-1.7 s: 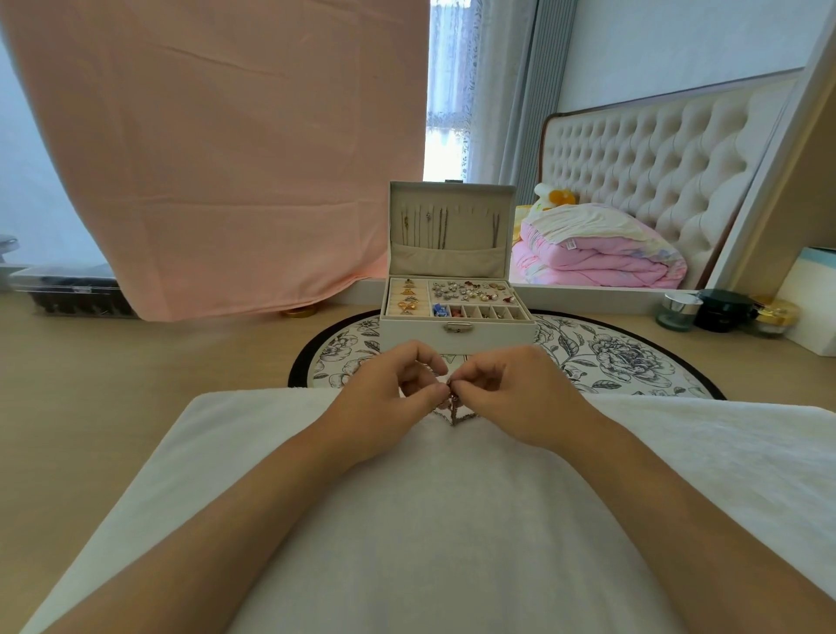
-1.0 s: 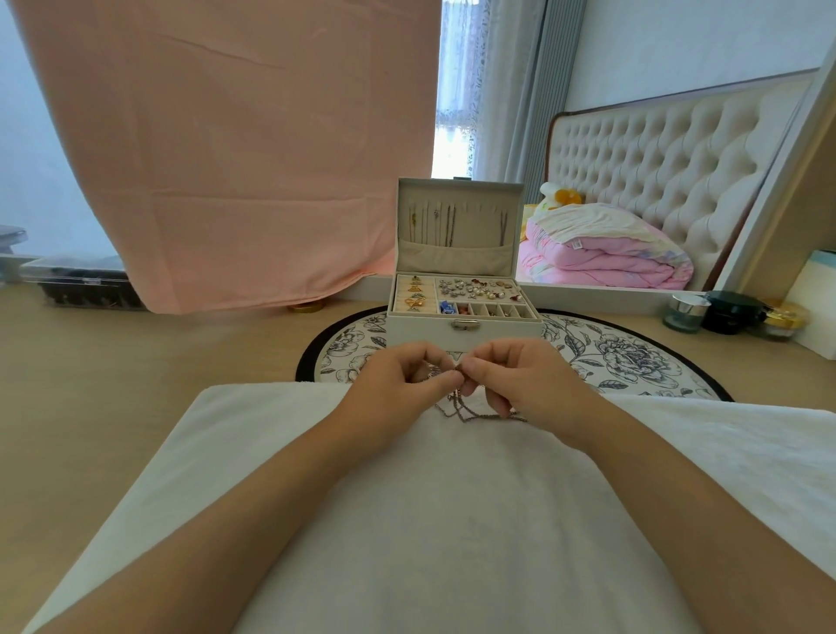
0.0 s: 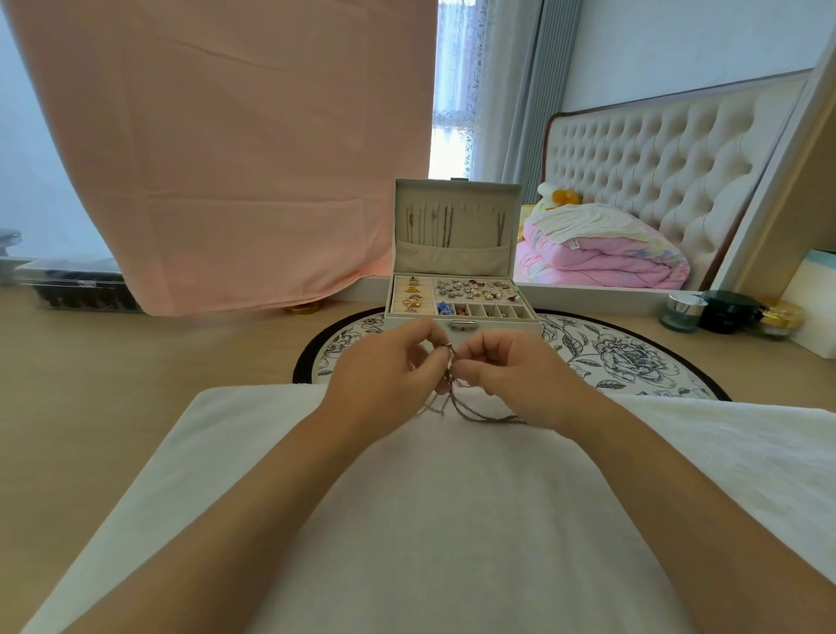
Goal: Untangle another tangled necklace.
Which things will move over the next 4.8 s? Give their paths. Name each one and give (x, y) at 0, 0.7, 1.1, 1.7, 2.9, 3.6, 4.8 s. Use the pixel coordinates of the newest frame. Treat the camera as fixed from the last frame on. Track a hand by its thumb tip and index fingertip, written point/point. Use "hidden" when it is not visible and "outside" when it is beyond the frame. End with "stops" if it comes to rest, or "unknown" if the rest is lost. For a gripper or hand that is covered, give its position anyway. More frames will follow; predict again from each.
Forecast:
tangled chain necklace: (453, 393) (449, 405) (456, 394) (461, 381) (434, 384) (438, 386) (452, 387)
left hand: (450, 345)/(453, 355) (431, 343)/(447, 356) (462, 365)/(459, 350) (424, 343)/(437, 356) (415, 337)/(414, 358) (405, 323)/(415, 336) (421, 394)/(415, 386)
right hand: (450, 365)/(452, 368) (461, 378)/(458, 377) (462, 352)/(462, 351) (465, 354)/(474, 357) (494, 321)/(520, 342) (461, 366)/(462, 363) (509, 357)/(518, 378)

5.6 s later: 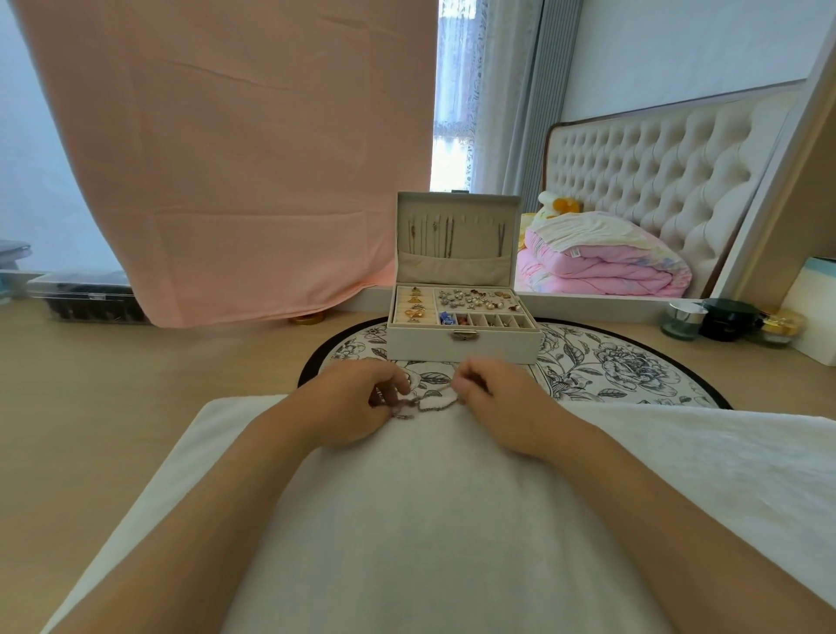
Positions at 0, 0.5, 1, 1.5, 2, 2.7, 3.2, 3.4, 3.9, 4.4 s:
tangled chain necklace: (425, 404) (451, 425) (448, 426) (451, 423) (455, 388) (451, 383) (453, 380) (454, 388) (458, 387) (450, 390)
left hand: (391, 406)/(412, 393) (396, 392)/(407, 386) (431, 410)/(436, 414) (451, 420)/(454, 396) (446, 391)/(449, 382) (448, 389)/(450, 367) (444, 380)/(452, 381) (444, 376)/(451, 384) (447, 378)/(453, 373) (438, 383)/(445, 398)
right hand: (453, 379)/(455, 392) (502, 429)/(516, 435) (457, 417)/(453, 417) (458, 419)/(451, 415) (462, 396)/(463, 386) (456, 384)/(453, 382) (457, 378)/(454, 377) (455, 384)/(450, 375) (457, 378)/(459, 381) (453, 386)/(456, 392)

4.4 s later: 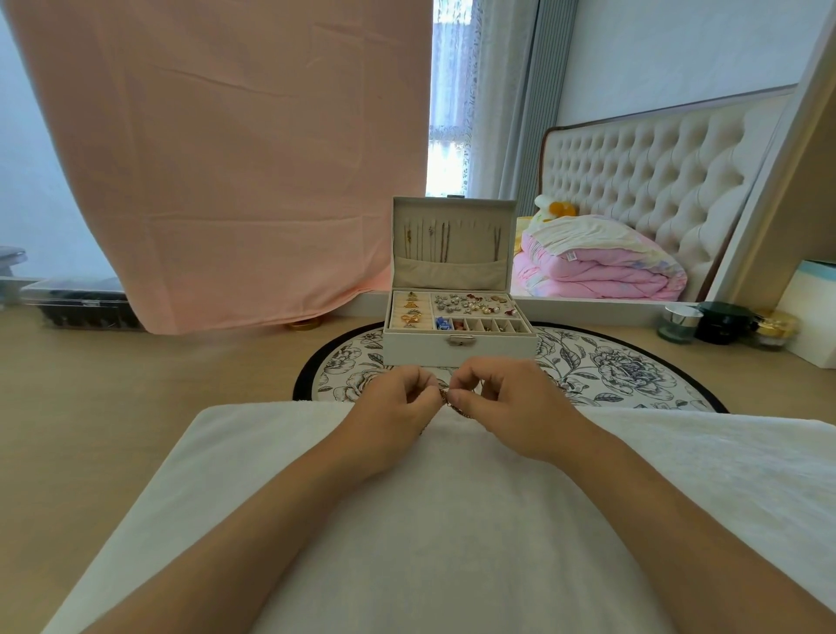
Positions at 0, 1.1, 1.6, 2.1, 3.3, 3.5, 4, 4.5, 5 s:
tangled chain necklace: (445, 396) (453, 418) (442, 414) (460, 415) (440, 392) (445, 422) (464, 438) (467, 438) (453, 420)
left hand: (434, 389)/(440, 404) (453, 405)/(459, 398) (436, 384)/(441, 399) (448, 390)/(451, 400) (429, 396)/(444, 386) (436, 410)/(443, 412) (468, 423)/(462, 428) (467, 422)/(468, 421) (461, 393)/(464, 402)
right hand: (448, 392)/(451, 398) (456, 384)/(455, 395) (451, 389)/(462, 414) (448, 378)/(459, 412) (447, 390)/(448, 390) (459, 426)/(454, 420) (474, 432)/(470, 434) (473, 430)/(474, 438) (457, 411)/(457, 406)

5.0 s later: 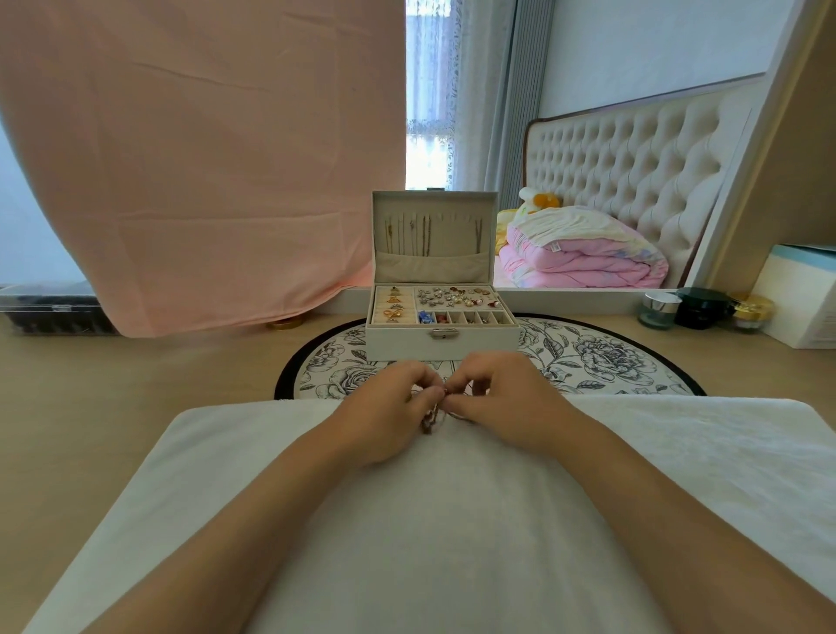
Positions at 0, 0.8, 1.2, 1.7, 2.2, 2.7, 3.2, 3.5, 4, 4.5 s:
tangled chain necklace: (435, 413) (451, 402) (422, 394) (437, 396) (431, 403) (457, 403) (442, 393) (428, 397) (416, 427) (429, 398)
left hand: (443, 386)/(446, 395) (443, 401)/(440, 408) (416, 354)/(422, 366) (431, 389)/(435, 369) (432, 362)/(447, 367) (426, 405)/(433, 405) (408, 380)/(398, 394) (384, 379)/(387, 388) (394, 413)/(397, 415) (396, 376)/(405, 383)
right hand: (439, 403)/(439, 399) (446, 366)/(440, 378) (444, 356)/(438, 363) (449, 347)/(450, 359) (448, 343)/(448, 370) (479, 310)/(500, 339) (493, 314)/(495, 335) (501, 363)/(514, 367) (452, 405)/(420, 398) (441, 376)/(440, 387)

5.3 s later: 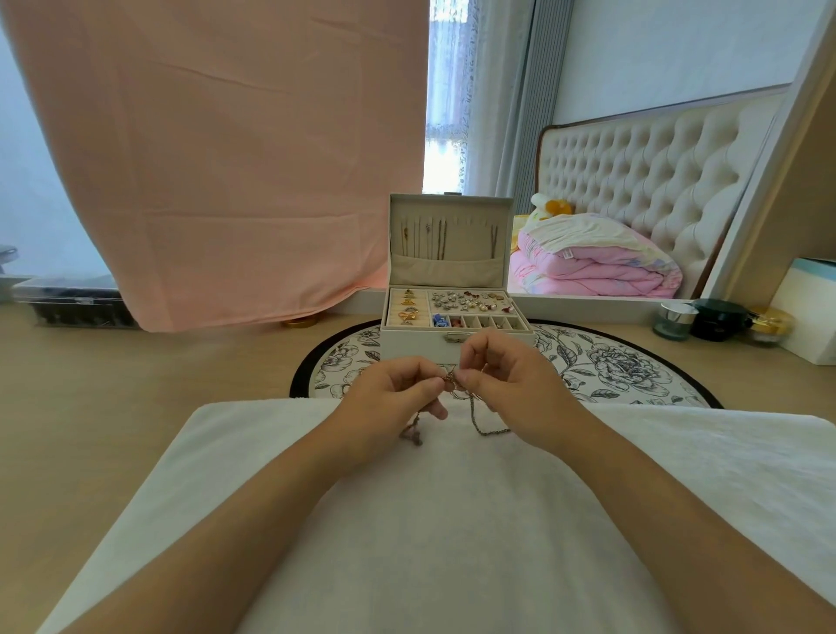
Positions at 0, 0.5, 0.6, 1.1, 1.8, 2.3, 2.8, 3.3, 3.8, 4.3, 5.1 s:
tangled chain necklace: (453, 396) (454, 410) (454, 413) (455, 409) (455, 408) (447, 380) (451, 399) (453, 404) (452, 407) (452, 409) (444, 427)
left hand: (438, 382)/(451, 387) (446, 393)/(452, 401) (447, 397)/(456, 403) (440, 384)/(447, 393) (448, 390)/(457, 387) (437, 375)/(444, 363) (441, 380)/(443, 362) (445, 380)/(440, 365) (447, 390)/(450, 375) (446, 379)/(450, 379) (442, 393)/(446, 399)
right hand: (459, 374)/(462, 370) (449, 387)/(448, 386) (447, 392)/(449, 389) (456, 373)/(451, 395) (448, 402)/(449, 371) (450, 386)/(456, 376) (446, 372)/(448, 376) (444, 374)/(445, 384) (453, 379)/(451, 390) (455, 384)/(455, 395) (451, 395)/(454, 398)

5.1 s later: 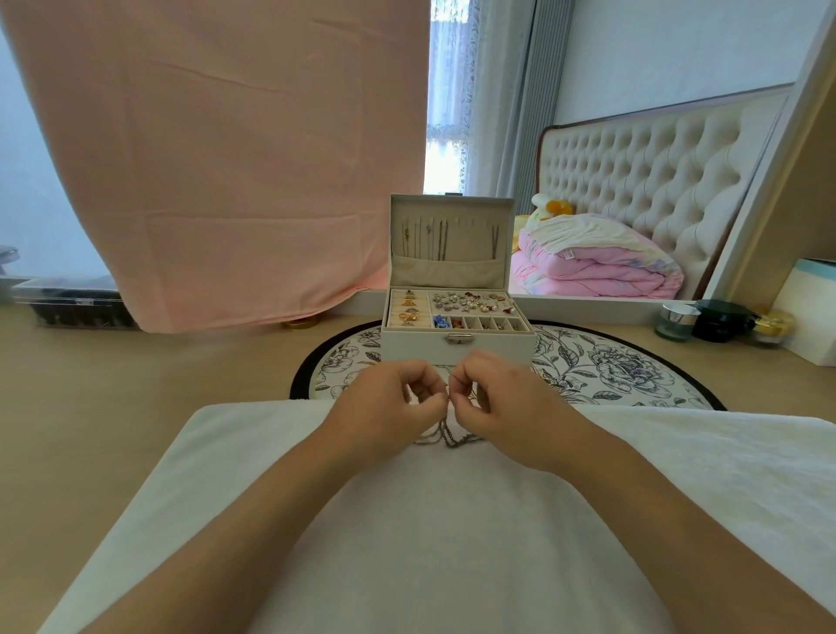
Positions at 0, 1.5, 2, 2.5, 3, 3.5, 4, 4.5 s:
tangled chain necklace: (445, 430) (446, 409) (440, 404) (457, 405) (446, 402) (439, 419) (471, 403) (461, 373)
left hand: (443, 395)/(448, 401) (409, 367)/(416, 363) (427, 376)/(449, 381) (455, 404)/(464, 401) (441, 371)/(447, 378) (448, 371)/(457, 377) (429, 415)/(428, 420) (392, 361)/(395, 374)
right hand: (452, 398)/(455, 401) (453, 378)/(465, 415) (471, 355)/(466, 374) (471, 352)/(465, 374) (475, 357)/(470, 372) (447, 385)/(444, 386) (513, 328)/(503, 334) (540, 341)/(554, 315)

